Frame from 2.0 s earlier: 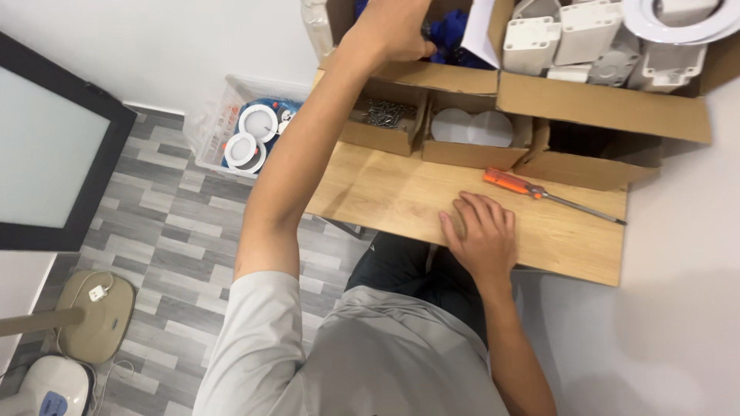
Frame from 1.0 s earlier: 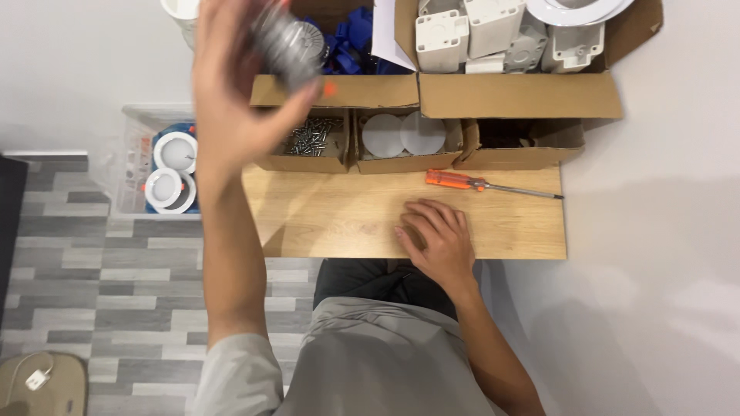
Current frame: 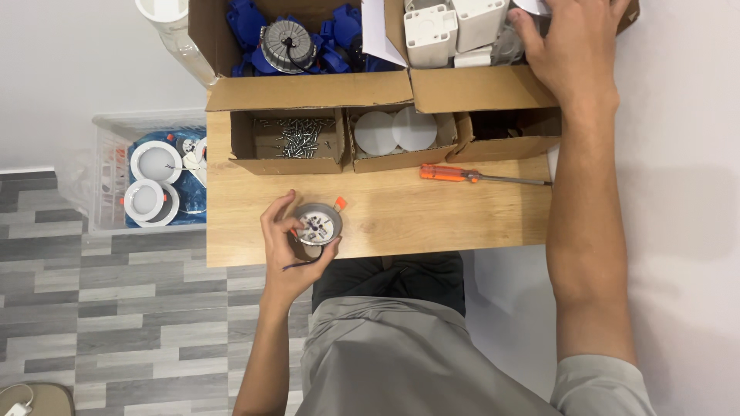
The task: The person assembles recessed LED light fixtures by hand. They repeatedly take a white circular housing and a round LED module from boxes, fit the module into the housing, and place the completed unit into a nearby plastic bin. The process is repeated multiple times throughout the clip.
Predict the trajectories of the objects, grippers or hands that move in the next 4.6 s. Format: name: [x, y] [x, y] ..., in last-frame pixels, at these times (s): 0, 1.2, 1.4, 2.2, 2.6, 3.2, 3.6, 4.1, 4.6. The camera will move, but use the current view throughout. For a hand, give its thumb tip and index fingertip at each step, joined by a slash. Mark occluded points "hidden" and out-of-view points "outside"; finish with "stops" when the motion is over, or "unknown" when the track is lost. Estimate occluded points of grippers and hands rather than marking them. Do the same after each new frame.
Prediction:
white ring housing: [532, 5] [431, 220] [417, 227] [399, 215] stops
white translucent diffuser disc: [414, 128] [414, 128] [414, 128] [417, 134] [421, 131] [416, 184] [407, 213] [417, 215] [402, 210]
left hand: [334, 241]/[305, 225] [339, 177]/[364, 164] [381, 139]/[409, 134] [395, 141]/[434, 126] [401, 148]/[432, 108] [411, 224]/[412, 170] [411, 244]/[411, 210] [426, 237]/[424, 210] [410, 232]/[404, 206]
right hand: [522, 12]/[542, 9] [448, 214]/[452, 185] [428, 222]/[429, 199] [419, 207]/[425, 194] [421, 206]/[424, 198] [444, 202]/[439, 199] [449, 205]/[437, 195] [435, 213]/[435, 201] [446, 203]/[442, 191]

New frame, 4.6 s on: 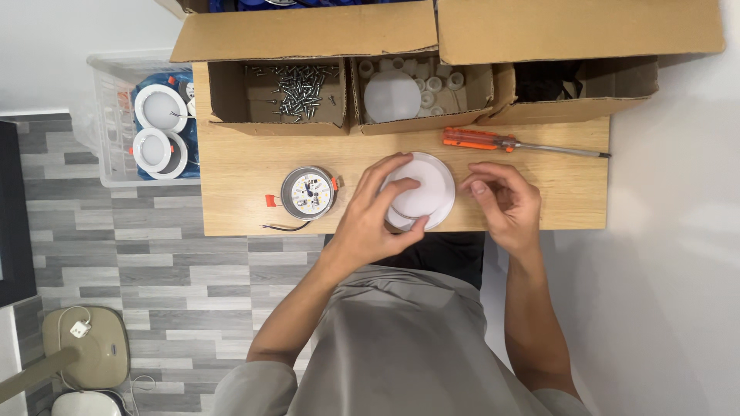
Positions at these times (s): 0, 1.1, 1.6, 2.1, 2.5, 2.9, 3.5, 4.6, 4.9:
grey round LED module with orange clips: [308, 193] [308, 193] [308, 193] [308, 193] [308, 193] [304, 192] [368, 211] [418, 189] [413, 188]
left hand: [425, 215]/[420, 186] [423, 220]/[418, 193] [422, 215]/[420, 199] [419, 214]/[418, 204] [373, 224]/[363, 206] [329, 220]/[279, 184] [374, 244]/[339, 181] [414, 203]/[411, 161] [408, 200]/[405, 165]
right hand: [472, 180]/[468, 164] [481, 180]/[475, 164] [479, 180]/[474, 165] [478, 180]/[473, 164] [481, 180]/[475, 168] [479, 178]/[474, 167] [421, 228]/[450, 189] [442, 177]/[435, 161] [421, 198]/[423, 167]

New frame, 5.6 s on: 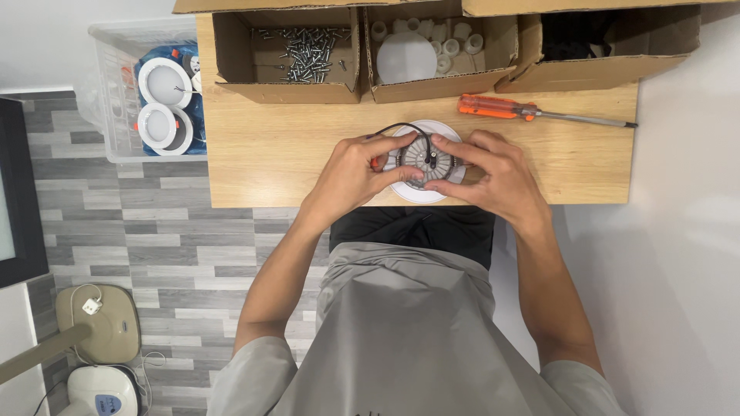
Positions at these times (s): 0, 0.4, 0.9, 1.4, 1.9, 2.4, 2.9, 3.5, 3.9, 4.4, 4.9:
grey round LED module with orange clips: [424, 161] [425, 161] [425, 161] [425, 159] [437, 167] [438, 165] [436, 166] [447, 193] [464, 221] [458, 213] [463, 215]
white ring housing: [424, 162] [424, 163] [425, 163] [426, 162] [433, 165] [434, 162] [436, 164] [456, 190] [476, 219] [468, 212] [477, 215]
left hand: [418, 176]/[418, 137] [417, 179]/[416, 141] [416, 179]/[416, 142] [419, 176]/[412, 139] [438, 195]/[461, 139] [434, 188]/[457, 132] [446, 189]/[455, 144] [462, 216]/[467, 162] [470, 235]/[487, 184] [460, 223]/[476, 179] [473, 252]/[472, 166]
right hand: [430, 183]/[432, 141] [430, 184]/[431, 143] [430, 184]/[433, 143] [427, 182]/[433, 143] [427, 183]/[445, 155] [426, 183]/[444, 151] [486, 149]/[478, 141] [514, 235]/[503, 145] [469, 274]/[510, 168] [474, 243]/[497, 154] [500, 241]/[492, 147]

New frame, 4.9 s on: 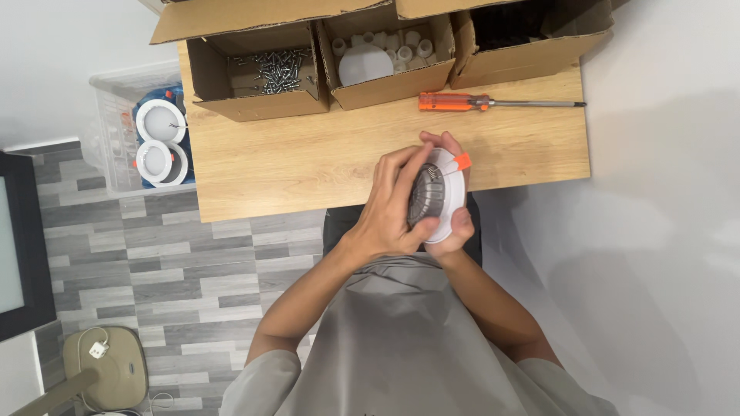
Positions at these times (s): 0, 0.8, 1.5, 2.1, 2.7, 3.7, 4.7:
white ring housing: [444, 196] [396, 188] [374, 194] [282, 207] [127, 138] [182, 131] [157, 124]
white translucent diffuser disc: hidden [395, 189] [373, 196] [277, 209] [125, 138] [180, 131] [157, 124]
left hand: [439, 227]/[430, 148] [349, 188]/[383, 186] [344, 196]/[367, 170] [291, 184]/[311, 175] [157, 155]/[163, 152] [202, 144]/[209, 145] [175, 136]/[189, 140]
right hand: [462, 213]/[448, 131] [443, 179]/[435, 158] [432, 202]/[433, 174] [407, 199]/[404, 174] [382, 163]/[385, 162] [410, 172]/[415, 169] [382, 170]/[384, 166]

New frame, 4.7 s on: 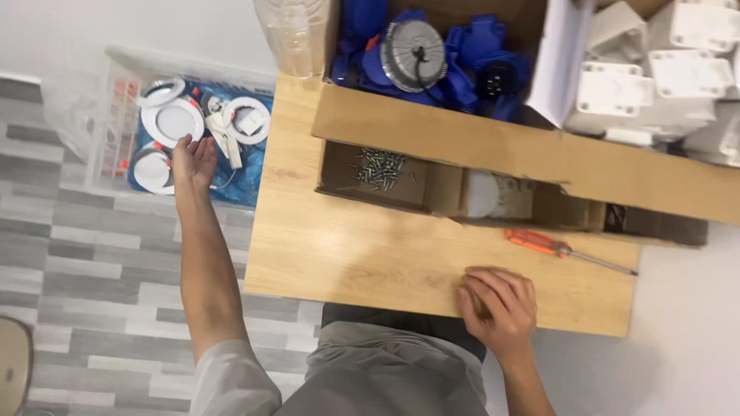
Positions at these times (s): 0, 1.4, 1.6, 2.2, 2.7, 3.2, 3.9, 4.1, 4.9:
white ring housing: hidden outside outside [493, 294] [478, 279] [470, 274] [477, 278] stops
white translucent diffuser disc: [481, 194] [481, 194] [481, 194] [481, 194] [481, 194] [481, 194] [489, 185] [488, 187] [546, 304]
left hand: [188, 133]/[197, 138] [487, 217]/[486, 207] [473, 258]/[473, 243] [509, 346]/[508, 329] [478, 325]/[479, 309] [506, 298]/[515, 285] [456, 178]/[488, 177] [455, 176]/[494, 175] [521, 337]/[571, 268]
right hand: [462, 286]/[463, 281] outside outside [520, 280]/[511, 262] [501, 273]/[507, 255] [496, 266]/[508, 259] [512, 268]/[519, 263] [513, 267]/[517, 265] [546, 278]/[524, 270]

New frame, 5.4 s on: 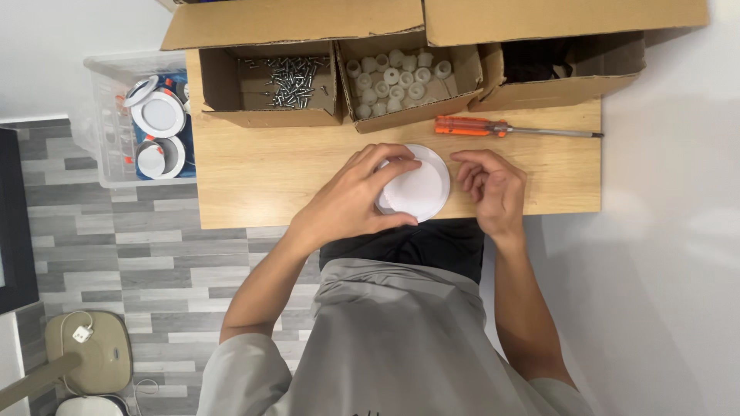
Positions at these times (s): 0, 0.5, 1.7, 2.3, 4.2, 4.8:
left hand: [415, 225]/[418, 166] [412, 217]/[412, 165] [413, 210]/[409, 196] [416, 209]/[408, 196] unknown
right hand: [503, 169]/[452, 161] [509, 175]/[453, 161] [499, 179]/[450, 161] [482, 182]/[445, 162] [469, 172]/[445, 170] [461, 209]/[466, 161]

